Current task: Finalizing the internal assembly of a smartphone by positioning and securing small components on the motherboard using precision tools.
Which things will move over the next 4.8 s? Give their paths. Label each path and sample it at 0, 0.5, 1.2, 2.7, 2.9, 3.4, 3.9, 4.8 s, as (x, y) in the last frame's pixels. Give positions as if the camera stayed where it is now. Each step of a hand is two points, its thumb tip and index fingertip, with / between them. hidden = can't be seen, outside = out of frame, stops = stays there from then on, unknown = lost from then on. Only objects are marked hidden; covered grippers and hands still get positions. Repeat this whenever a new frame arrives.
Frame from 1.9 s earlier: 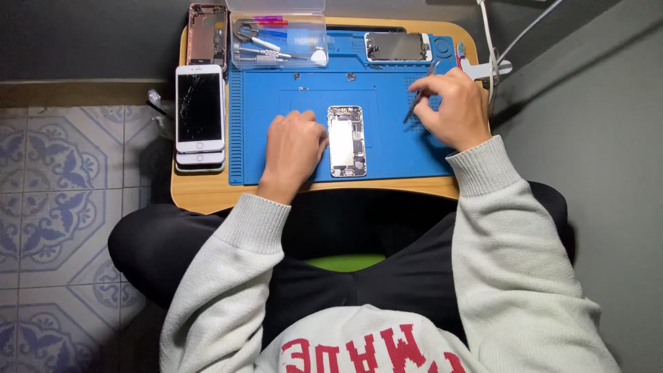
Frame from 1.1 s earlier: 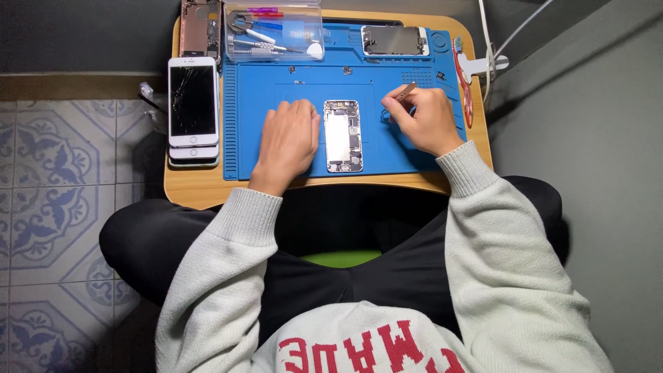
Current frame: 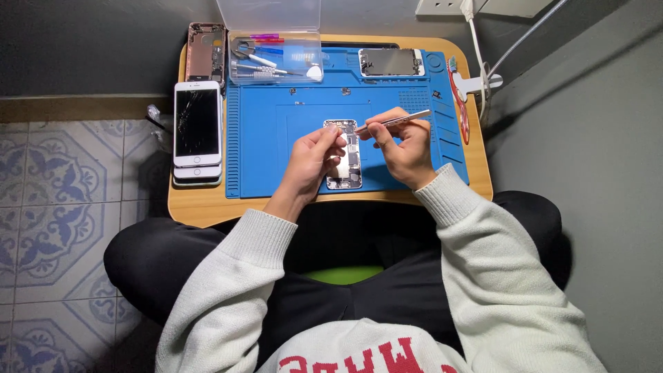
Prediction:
metal tweezers: (395, 121) (385, 132) (387, 129) (381, 133) (382, 132) (380, 136) stops
left hand: (336, 127)/(342, 133) (339, 129)/(347, 137) (339, 129)/(346, 137) (341, 131)/(347, 137) (342, 129)/(348, 135) (348, 132)/(349, 134) stops
right hand: (369, 124)/(364, 122) (360, 131)/(360, 130) (365, 128)/(362, 129) (359, 130)/(358, 132) (359, 130)/(357, 132) stops

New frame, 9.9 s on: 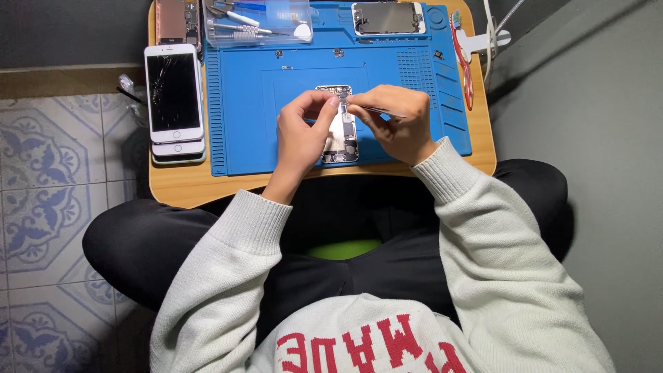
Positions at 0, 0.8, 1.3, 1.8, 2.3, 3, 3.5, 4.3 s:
metal tweezers: (375, 110) (387, 58) (346, 45) (345, 44) (345, 43) (390, 41) (434, 51) hidden
left hand: (335, 100)/(336, 100) (350, 127)/(337, 103) (352, 130)/(335, 106) (352, 130)/(337, 106) (352, 130)/(337, 106) (354, 124)/(334, 96) (350, 121)/(334, 94) (346, 139)/(337, 110)
right hand: (349, 101)/(343, 108) (366, 54)/(357, 59) (330, 46)/(325, 51) (330, 47)/(324, 49) (331, 46)/(325, 47) (371, 41)/(371, 27) (435, 61)/(436, 49) (394, 68)/(391, 65)

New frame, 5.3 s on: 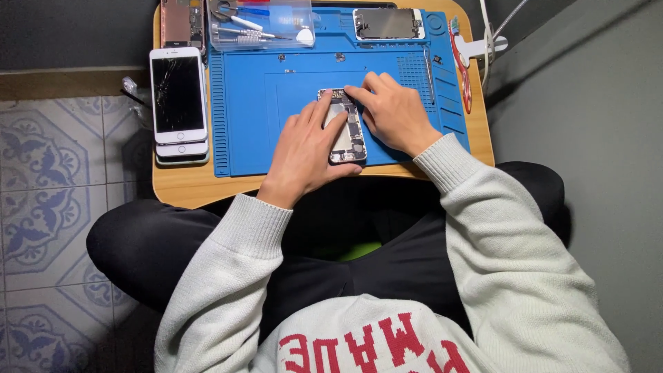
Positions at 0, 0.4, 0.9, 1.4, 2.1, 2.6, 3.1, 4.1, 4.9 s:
open smartphone chassis: (342, 125) (344, 111) (334, 103) (331, 101) (332, 101) (331, 99) (333, 100) stops
left hand: (358, 171)/(344, 115) (348, 142)/(342, 111) (367, 129)/(315, 68) (357, 116)/(318, 66) (359, 122)/(326, 84) (356, 124)/(325, 84) (353, 130)/(328, 86) (357, 125)/(328, 86) (352, 130)/(329, 88)
right hand: (367, 105)/(350, 92) (355, 103)/(349, 88) (350, 117)/(367, 131) (345, 120)/(367, 132) (341, 126)/(366, 133) (345, 125)/(363, 134) (348, 132)/(351, 131) (354, 133)/(359, 134) (352, 132)/(358, 132)

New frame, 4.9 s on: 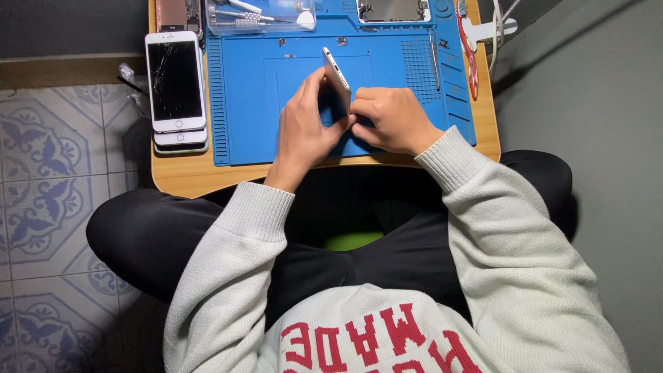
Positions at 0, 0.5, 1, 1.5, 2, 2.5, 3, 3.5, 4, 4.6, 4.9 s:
open smartphone chassis: (338, 82) (338, 83) (339, 83) (337, 83) (336, 83) (337, 81) (337, 84) (334, 89) (325, 103) (320, 83) (318, 88)
left hand: (355, 117)/(331, 73) (354, 116)/(330, 76) (354, 115)/(333, 82) (354, 114)/(334, 84) (351, 122)/(331, 82) (354, 112)/(332, 87) (354, 114)/(332, 90) (352, 122)/(332, 81) (349, 122)/(324, 81) (349, 102)/(313, 58) (333, 85)/(317, 51)
right hand: (354, 119)/(361, 120) (355, 119)/(360, 120) (357, 120)/(363, 121) (357, 120)/(362, 123) (350, 121)/(363, 124) (357, 119)/(363, 121) (358, 118)/(363, 121) (359, 112)/(365, 116) outside outside outside

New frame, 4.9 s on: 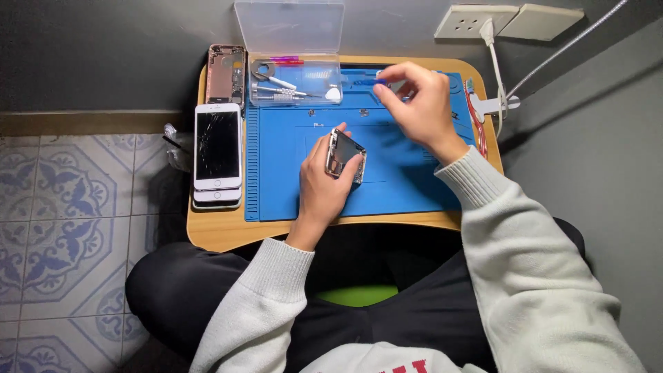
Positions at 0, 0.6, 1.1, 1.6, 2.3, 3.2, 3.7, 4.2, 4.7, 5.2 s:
open smartphone chassis: (346, 156) (337, 145) (339, 140) stops
blue plastic pry tool: (370, 82) (388, 144) (385, 145) (368, 149) (366, 150) stops
left hand: (360, 155)/(346, 126) (342, 157)/(336, 159) (345, 164)/(335, 166) (349, 165)/(333, 171) (349, 166)/(334, 173) (351, 167)/(336, 173) (351, 167)/(336, 172) (350, 168)/(335, 174) (349, 168)/(339, 174) (352, 167)/(340, 171)
right hand: (375, 86)/(379, 83) (382, 145)/(387, 135) (382, 155)/(389, 136) (359, 161)/(373, 142) (356, 163)/(371, 143) (357, 163)/(365, 146) (355, 163)/(366, 145) (357, 162)/(363, 147) (353, 147)/(358, 144) (353, 149)/(353, 147)

